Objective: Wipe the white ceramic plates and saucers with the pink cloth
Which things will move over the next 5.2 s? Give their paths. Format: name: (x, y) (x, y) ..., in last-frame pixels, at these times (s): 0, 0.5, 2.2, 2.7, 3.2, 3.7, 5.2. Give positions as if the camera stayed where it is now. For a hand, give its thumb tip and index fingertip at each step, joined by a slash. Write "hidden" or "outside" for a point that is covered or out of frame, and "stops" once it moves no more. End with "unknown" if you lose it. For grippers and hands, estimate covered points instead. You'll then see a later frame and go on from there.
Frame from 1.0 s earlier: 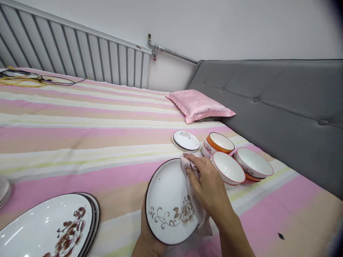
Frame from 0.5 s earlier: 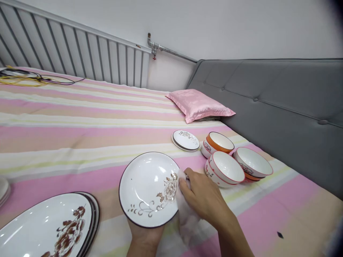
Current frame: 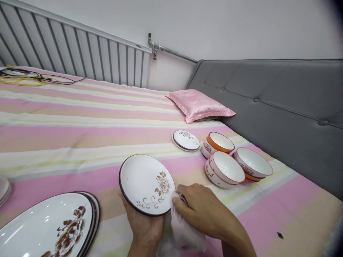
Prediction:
small white floral saucer: (147, 185) (143, 187) hidden (187, 139) (190, 138) stops
white plate with brown flowers: (39, 233) (39, 233) (39, 233) (39, 233) (39, 233) outside hidden
pink cloth: (185, 228) (187, 219) stops
left hand: (120, 190)/(137, 173) (125, 191)/(132, 175) (140, 182)/(152, 179) (140, 182)/(152, 180) unknown
right hand: (178, 195)/(185, 208) (176, 177)/(184, 195) unknown

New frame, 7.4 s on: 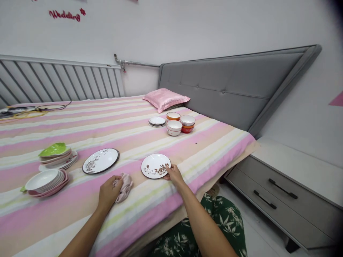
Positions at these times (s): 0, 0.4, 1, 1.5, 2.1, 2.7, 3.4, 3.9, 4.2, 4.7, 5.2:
white plate with brown flowers: (156, 166) (156, 166) (156, 166) (156, 166) (156, 166) (156, 166) (158, 166) (162, 159) (165, 160) (164, 161) (163, 157)
pink cloth: (124, 186) (125, 186) (124, 187) (124, 187) (128, 177) (167, 140) (175, 155) (194, 136) (179, 142) (176, 150) (180, 152)
left hand: (122, 180)/(122, 180) (121, 181)/(121, 181) (120, 183)/(121, 182) (119, 181)/(121, 181) (125, 157)/(126, 156) (151, 136)/(150, 134) (153, 160)/(153, 163) (157, 158)/(158, 157) (160, 158)/(161, 157) (158, 158)/(159, 157) (157, 156)/(158, 155)

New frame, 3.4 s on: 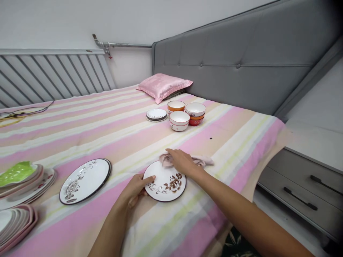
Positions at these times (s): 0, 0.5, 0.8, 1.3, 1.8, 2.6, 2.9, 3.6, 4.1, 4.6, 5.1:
white plate with brown flowers: (165, 181) (170, 170) (174, 172) (173, 171) (170, 167) (166, 163) (169, 166) (158, 161) (166, 165) (166, 165) (172, 171)
pink cloth: (185, 160) (213, 133) (191, 143) (187, 154) (194, 157) (198, 153) (199, 153) (194, 154) (194, 151) (179, 160) (186, 157)
left hand: (157, 177)/(157, 179) (163, 174)/(163, 169) (167, 175)/(167, 169) (164, 173)/(166, 169) (163, 170)/(162, 166) (163, 171)/(161, 162) (166, 173)/(164, 165) (157, 169)/(154, 161) (162, 171)/(160, 165) (162, 172)/(161, 166) (166, 174)/(166, 171)
right hand: (172, 159)/(167, 151) (224, 131)/(223, 123) (200, 143)/(197, 135) (196, 154)/(189, 153) (193, 147)/(192, 156) (181, 157)/(179, 157) (184, 154)/(185, 158) (176, 164)/(179, 152) (202, 140)/(197, 140) (185, 153)/(187, 146) (184, 154)/(185, 157)

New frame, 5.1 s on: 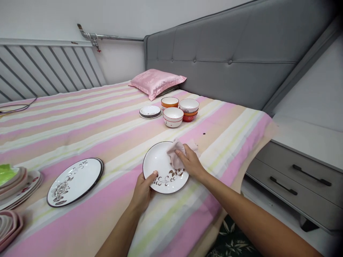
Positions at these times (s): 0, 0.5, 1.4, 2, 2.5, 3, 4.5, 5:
white plate with brown flowers: (166, 167) (177, 202) (152, 167) (163, 161) (164, 166) (154, 160) (152, 159) (169, 172)
pink cloth: (180, 153) (175, 170) (175, 163) (180, 156) (177, 154) (174, 164) (173, 169) (182, 162)
left hand: (159, 171)/(160, 168) (164, 186)/(164, 184) (138, 169)/(140, 169) (155, 171)/(160, 169) (166, 180)/(164, 172) (160, 173)/(155, 163) (162, 173)/(156, 162) (150, 169)/(157, 163)
right hand: (177, 151)/(178, 153) (164, 177)/(168, 172) (167, 159)/(163, 165) (176, 151)/(172, 156) (175, 154)/(172, 160) (173, 154)/(173, 147) (170, 157)/(172, 160) (177, 151)/(174, 154)

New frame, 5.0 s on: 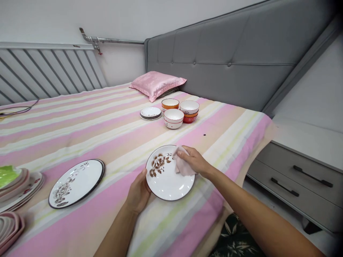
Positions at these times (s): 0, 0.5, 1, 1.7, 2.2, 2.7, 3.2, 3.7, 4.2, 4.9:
white plate with brown flowers: (170, 173) (174, 180) (159, 162) (147, 158) (152, 160) (162, 166) (159, 166) (167, 171) (151, 161) (152, 162)
pink cloth: (183, 163) (183, 165) (177, 167) (177, 172) (216, 127) (176, 161) (177, 160) (179, 154) (178, 158) (179, 155)
left hand: (151, 169)/(158, 164) (166, 182)/(168, 174) (157, 170)/(156, 162) (147, 166)/(144, 158) (150, 166)/(150, 160) (158, 169)/(161, 167) (148, 165)/(158, 162) (156, 169)/(164, 167) (142, 164)/(149, 158) unknown
right hand: (178, 152)/(175, 155) (177, 156)/(176, 160) (174, 155)/(172, 155) (172, 159)/(171, 164) (223, 122)/(216, 118) (168, 165)/(164, 152) (160, 187)/(151, 175) (162, 175)/(157, 160) (163, 178)/(157, 164) (161, 179)/(155, 161)

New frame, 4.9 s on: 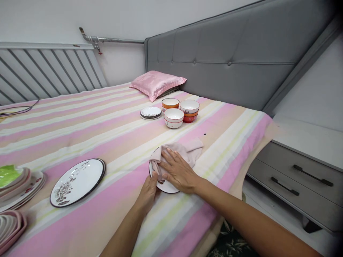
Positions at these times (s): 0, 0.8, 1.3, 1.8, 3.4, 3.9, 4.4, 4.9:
white plate with brown flowers: (152, 161) (153, 161) (163, 162) (171, 173) hidden (175, 173) (161, 161) (154, 157)
pink cloth: (180, 154) (174, 161) (178, 160) (182, 154) (182, 156) (186, 149) (186, 152) (185, 156)
right hand: (161, 178)/(155, 160) (164, 171)/(163, 171) (157, 186)/(150, 167) (163, 170)/(160, 150) (159, 170)/(155, 152) (172, 151)/(173, 152) (175, 150)/(176, 155) (171, 154)/(169, 156)

